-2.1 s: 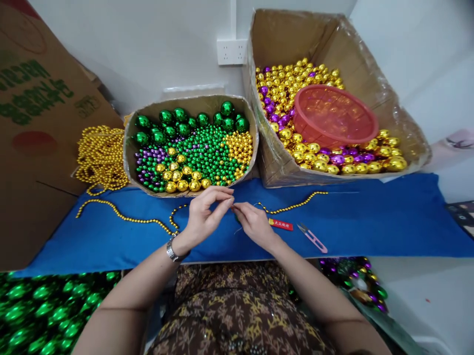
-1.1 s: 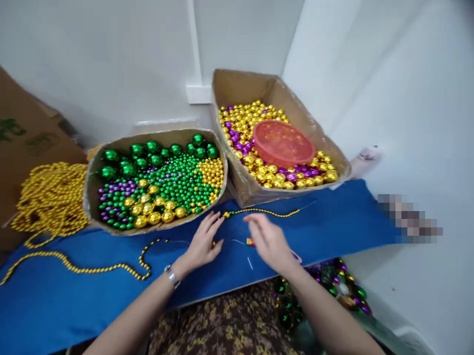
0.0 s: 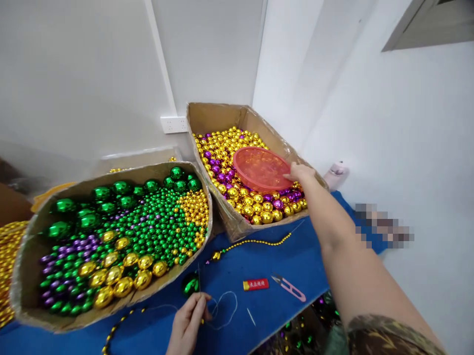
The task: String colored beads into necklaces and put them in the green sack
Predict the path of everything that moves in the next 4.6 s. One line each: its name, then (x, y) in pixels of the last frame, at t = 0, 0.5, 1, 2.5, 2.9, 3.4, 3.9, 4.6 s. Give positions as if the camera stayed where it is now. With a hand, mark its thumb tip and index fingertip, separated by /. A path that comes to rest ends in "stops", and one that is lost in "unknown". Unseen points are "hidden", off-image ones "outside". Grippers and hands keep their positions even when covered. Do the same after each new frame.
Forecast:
red plastic basket: (263, 170) (283, 135) (249, 143) (242, 150) (248, 152) (198, 136) (135, 169) (288, 164)
long needle with thread: (199, 280) (203, 274) (208, 277) hidden (212, 283) (205, 280) (182, 266) (193, 268)
scoop of purple and gold beads: hidden hidden hidden (231, 169) (231, 169) (183, 170) (155, 242) (155, 242)
right hand: (282, 174)/(292, 164) (311, 136)/(318, 128) (270, 144)/(271, 127) (259, 155)/(265, 143) (267, 154)/(273, 144) (231, 141)/(229, 119) (187, 182)/(166, 166) (325, 174)/(312, 160)

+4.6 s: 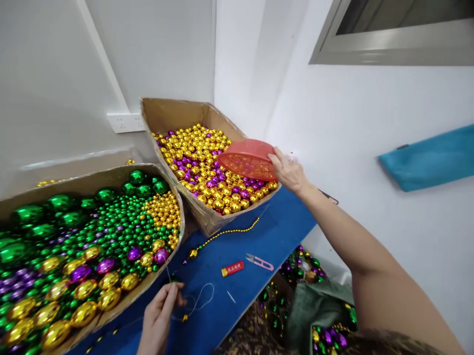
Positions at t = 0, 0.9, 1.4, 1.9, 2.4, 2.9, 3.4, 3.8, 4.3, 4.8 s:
red plastic basket: (249, 160) (257, 161) (250, 164) (251, 160) (246, 160) (201, 169) (86, 194) (203, 128) (244, 163) (244, 164)
long needle with thread: (169, 273) (184, 272) (187, 272) (189, 271) (184, 273) (179, 276) (160, 289) (164, 282) (180, 274) (182, 274)
scoop of purple and gold beads: hidden hidden hidden hidden (235, 172) (195, 189) (129, 217) (118, 256) stops
left hand: (178, 288)/(182, 287) (192, 290)/(196, 291) (195, 289)/(200, 294) (195, 289)/(200, 293) (192, 291)/(196, 294) (182, 295)/(192, 300) (170, 303)/(178, 303) (175, 300)/(182, 299) (189, 291)/(193, 293) (189, 291)/(194, 294)
right hand: (277, 166)/(267, 155) (282, 173)/(277, 158) (274, 170)/(275, 156) (270, 170)/(275, 161) (263, 167)/(270, 162) unknown

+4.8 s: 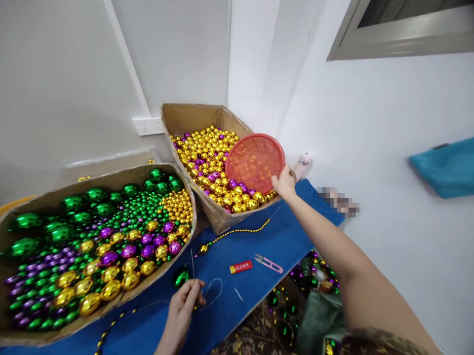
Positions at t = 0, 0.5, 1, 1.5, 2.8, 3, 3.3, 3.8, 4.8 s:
red plastic basket: (255, 164) (249, 164) hidden hidden (253, 173) (249, 186) (241, 192) stops
long needle with thread: (193, 265) (192, 267) (187, 270) (184, 273) (153, 297) (152, 311) (162, 308) (174, 289) (228, 222)
small gold bead: hidden hidden hidden hidden (192, 316) (191, 320) (189, 322) (180, 314) (163, 299)
scoop of purple beads: hidden (237, 182) hidden hidden (142, 237) stops
left hand: (199, 281)/(204, 286) (198, 282)/(203, 287) (194, 284)/(200, 288) (189, 290)/(197, 295) (165, 309)/(176, 302) (152, 306)/(165, 296) (156, 310)/(165, 296) (201, 322)/(214, 314) (180, 312)/(185, 307)

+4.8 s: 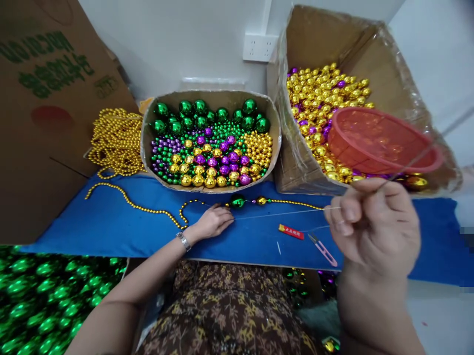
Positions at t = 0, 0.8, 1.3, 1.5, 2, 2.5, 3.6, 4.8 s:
long needle with thread: (422, 153) (285, 179) (250, 201) (247, 204) (247, 209) (246, 210) (240, 202) (231, 201)
large purple bead: hidden hidden (224, 189) (221, 188) (228, 196) (228, 198) (250, 210) (241, 210)
left hand: (232, 222)/(235, 221) (244, 180)/(252, 177) (223, 187)/(226, 178) (219, 184)/(221, 179) (231, 197)/(229, 185) (232, 200)/(228, 190) (199, 179)/(200, 175) (214, 186)/(215, 181)
right hand: (374, 191)/(365, 186) (289, 204)/(278, 201) (269, 220)/(261, 214) (267, 222)/(258, 215) (262, 222)/(255, 216) (260, 222)/(252, 219) (260, 220)/(254, 218) (253, 222)/(246, 216)

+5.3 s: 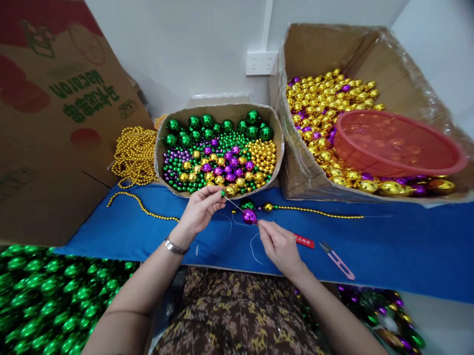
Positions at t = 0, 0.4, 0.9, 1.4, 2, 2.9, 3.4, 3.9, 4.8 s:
long needle with thread: (238, 207) (253, 206) (248, 206) (244, 212) (242, 214) (244, 212) (242, 214) (242, 210) (239, 210)
large purple bead: (249, 217) (260, 210) (256, 213) (251, 217) stops
small green bead: (223, 193) (251, 206) (248, 207) (243, 210) (242, 213) (245, 212) (243, 214) stops
large gold bead: hidden hidden (222, 194) (230, 203) (232, 205) (238, 203) (234, 205) stops
small purple bead: hidden hidden hidden hidden hidden hidden hidden (195, 172) (216, 190)
left hand: (222, 192)/(223, 188) (239, 199)/(238, 182) (229, 199)/(227, 182) (236, 208)/(234, 192) (240, 212)/(234, 198) (175, 174)/(177, 173) (182, 178)/(185, 172) (192, 168)/(195, 165) (215, 189)/(215, 189)
right hand: (261, 229)/(254, 222) (269, 222)/(262, 219) (267, 225)/(260, 220) (262, 225)/(257, 224) (256, 226)/(253, 225) (257, 226)/(256, 217) (256, 228)/(254, 219) (256, 225)/(255, 216) (256, 224)/(254, 215)

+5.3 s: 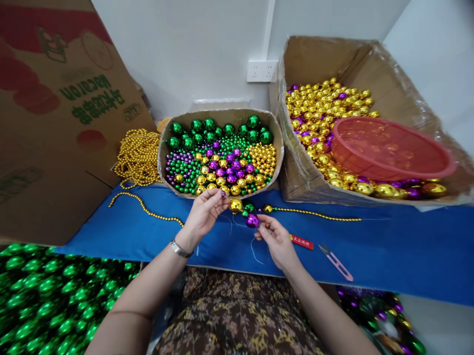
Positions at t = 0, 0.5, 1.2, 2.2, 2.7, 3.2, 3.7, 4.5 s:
long needle with thread: (243, 212) (244, 213) (251, 208) (436, 165) (264, 194) (250, 203) (252, 208) (249, 218)
large purple bead: (253, 221) (253, 222) (251, 226) (232, 208) (232, 208) (232, 208) (232, 208) hidden
large gold bead: (236, 206) (236, 207) (249, 219) (233, 218) (225, 218) (225, 218) (225, 218) hidden
small purple bead: (223, 194) (224, 196) hidden hidden (236, 219) (236, 219) (236, 219) hidden
large green bead: hidden hidden hidden hidden (176, 128) (217, 182) (220, 192) (232, 206)
left hand: (223, 193)/(220, 192) (223, 194)/(220, 194) (245, 213)/(249, 210) (238, 231)/(241, 221) (201, 141)/(195, 139) (215, 180)/(219, 170) (222, 194)/(221, 179) (238, 213)/(236, 193)
right hand: (260, 225)/(257, 216) (261, 226)/(258, 217) (256, 220)/(250, 210) (377, 189)/(360, 182) (270, 211)/(260, 206) (263, 217)/(255, 212) (268, 222)/(260, 215) (260, 226)/(252, 224)

